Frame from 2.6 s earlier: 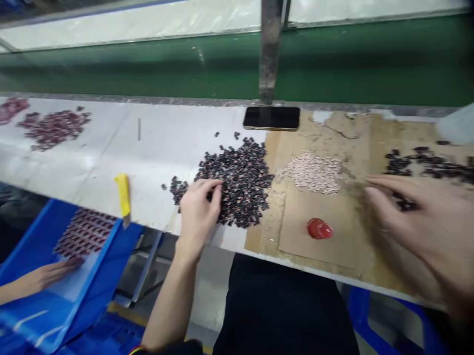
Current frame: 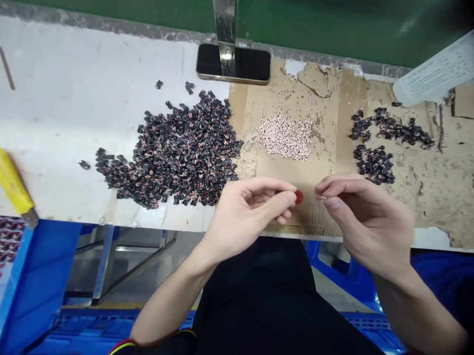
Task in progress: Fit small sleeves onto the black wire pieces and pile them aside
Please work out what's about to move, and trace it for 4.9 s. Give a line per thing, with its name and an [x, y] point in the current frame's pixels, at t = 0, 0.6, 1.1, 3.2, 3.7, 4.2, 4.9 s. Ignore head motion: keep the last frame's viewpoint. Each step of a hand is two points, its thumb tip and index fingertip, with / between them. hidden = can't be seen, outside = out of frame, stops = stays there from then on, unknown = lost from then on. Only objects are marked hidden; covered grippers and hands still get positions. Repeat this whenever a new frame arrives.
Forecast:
black wire piece: [293, 193] [266, 187] [311, 203] hidden hidden hidden hidden
small pale pink sleeve: [323, 198] [297, 202] [327, 203] hidden hidden hidden hidden
small pale pink sleeve: hidden hidden hidden hidden hidden [322, 153] [317, 183]
left hand: [299, 198]/[299, 197] [267, 194]/[273, 187] [312, 209]/[316, 202] [199, 167]/[203, 164] [216, 165]/[215, 156] [292, 173]/[302, 164] [311, 186]/[317, 188]
right hand: [320, 201]/[319, 199] [304, 205]/[299, 202] [327, 204]/[326, 204] [344, 157]/[340, 154] [292, 143]/[280, 147] [320, 152]/[324, 142] [315, 189]/[318, 183]

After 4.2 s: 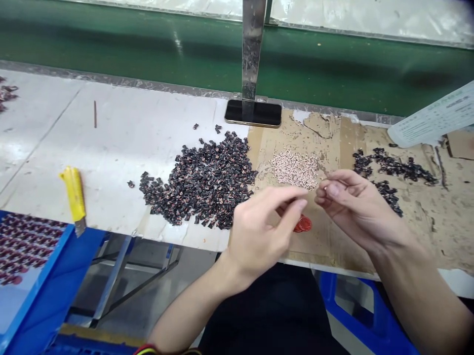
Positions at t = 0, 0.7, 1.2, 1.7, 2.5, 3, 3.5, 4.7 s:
black wire piece: hidden hidden hidden [278, 209] [316, 228] [317, 230] [317, 228] hidden
small pale pink sleeve: [324, 187] [322, 213] [321, 225] [309, 230] [326, 229] [321, 232] [321, 228] hidden
left hand: [300, 203]/[308, 197] [317, 215]/[322, 217] [315, 230]/[324, 231] [275, 213]/[284, 202] [313, 231]/[320, 223] [311, 234]/[321, 226] [313, 229]/[314, 219] [218, 186]/[222, 187]
right hand: [323, 187]/[326, 179] [320, 218]/[322, 213] [320, 228]/[322, 228] [315, 231]/[311, 230] [329, 231]/[329, 229] [319, 234]/[321, 232] [317, 234]/[317, 222] [327, 182]/[325, 173]

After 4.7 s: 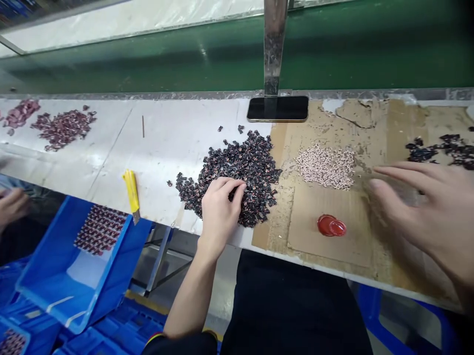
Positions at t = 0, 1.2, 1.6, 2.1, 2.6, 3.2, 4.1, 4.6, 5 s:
small pale pink sleeve: hidden hidden hidden hidden [363, 224] [363, 240] [372, 239] [366, 239] [361, 239]
left hand: [242, 185]/[246, 185] [250, 180]/[261, 183] [300, 192]/[291, 194] [363, 218]/[375, 213] [359, 224]/[362, 228] [335, 239]/[342, 239] [343, 239]/[347, 222] [354, 244]/[355, 225] [352, 247]/[356, 227]
right hand: [368, 181]/[366, 169] [339, 172]/[327, 173] [338, 171]/[327, 171] [373, 209]/[384, 198] [358, 226]/[364, 219] [362, 241]/[360, 240] [372, 239]/[369, 241] [367, 240]/[365, 239] [364, 240]/[363, 238]

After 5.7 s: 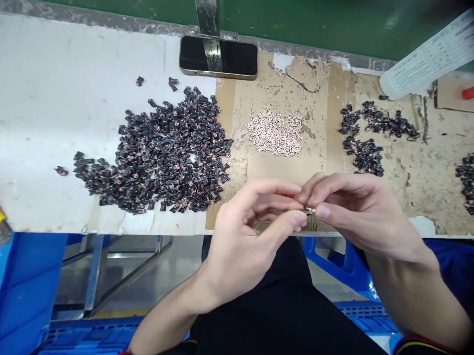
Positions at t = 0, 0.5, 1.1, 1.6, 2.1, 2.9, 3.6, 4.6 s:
small pale pink sleeve: hidden hidden hidden hidden hidden [330, 168] [305, 187] [290, 199]
left hand: [307, 214]/[301, 198] [302, 205]/[292, 187] [311, 209]/[300, 187] [214, 186]/[212, 170] [210, 172]/[216, 160] [301, 186]/[326, 171] [296, 189]/[304, 196] [255, 191]/[260, 181]
right hand: [310, 212]/[315, 206] [302, 216]/[313, 195] [303, 220]/[313, 208] [350, 155]/[347, 149] [277, 137]/[269, 142] [331, 168]/[332, 162] [304, 192]/[307, 183] [298, 202]/[295, 199]

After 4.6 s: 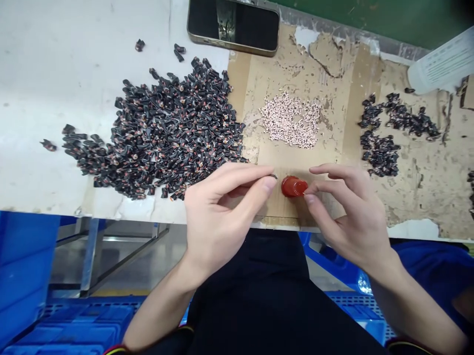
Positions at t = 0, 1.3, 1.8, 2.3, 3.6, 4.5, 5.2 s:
black wire piece: [274, 177] [328, 202] hidden hidden hidden hidden hidden
small pale pink sleeve: [304, 193] [332, 204] hidden hidden hidden hidden hidden
small pale pink sleeve: hidden hidden hidden hidden [344, 136] [331, 189] [306, 194]
left hand: [272, 182]/[281, 171] [318, 206]/[335, 207] [326, 211]/[374, 201] [242, 160]/[246, 161] [331, 157]/[349, 146] [351, 191]/[328, 201] [268, 176]/[270, 158]
right hand: [311, 197]/[310, 194] [328, 204]/[336, 201] [337, 205]/[334, 187] [360, 151]/[361, 141] [347, 129]/[351, 120] [325, 190]/[337, 187] [314, 197]/[309, 193]

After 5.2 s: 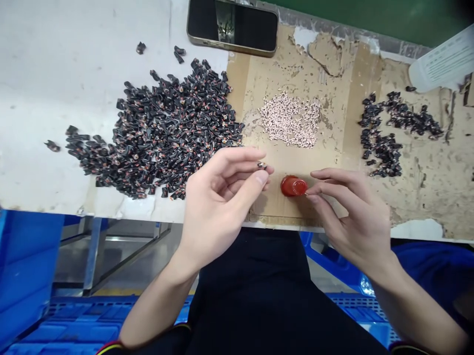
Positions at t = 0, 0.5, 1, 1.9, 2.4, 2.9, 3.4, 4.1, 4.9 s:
black wire piece: [261, 166] [295, 187] [316, 200] [319, 201] [325, 194] hidden hidden hidden hidden
small pale pink sleeve: [305, 193] [328, 195] [326, 201] [324, 201] hidden hidden hidden hidden hidden
left hand: [266, 175]/[267, 158] [291, 191]/[299, 185] [313, 202]/[318, 196] [324, 200]/[325, 201] [311, 194]/[300, 181] [231, 169]/[234, 163] [228, 162]/[235, 145] [249, 151]/[258, 142] [255, 151]/[262, 145]
right hand: [313, 196]/[307, 192] [323, 199]/[323, 199] [322, 201]/[326, 202] [313, 204]/[326, 198] [331, 195]/[345, 185] [422, 146]/[413, 137] [304, 128]/[289, 133] [312, 124]/[301, 124] [292, 113]/[277, 118]

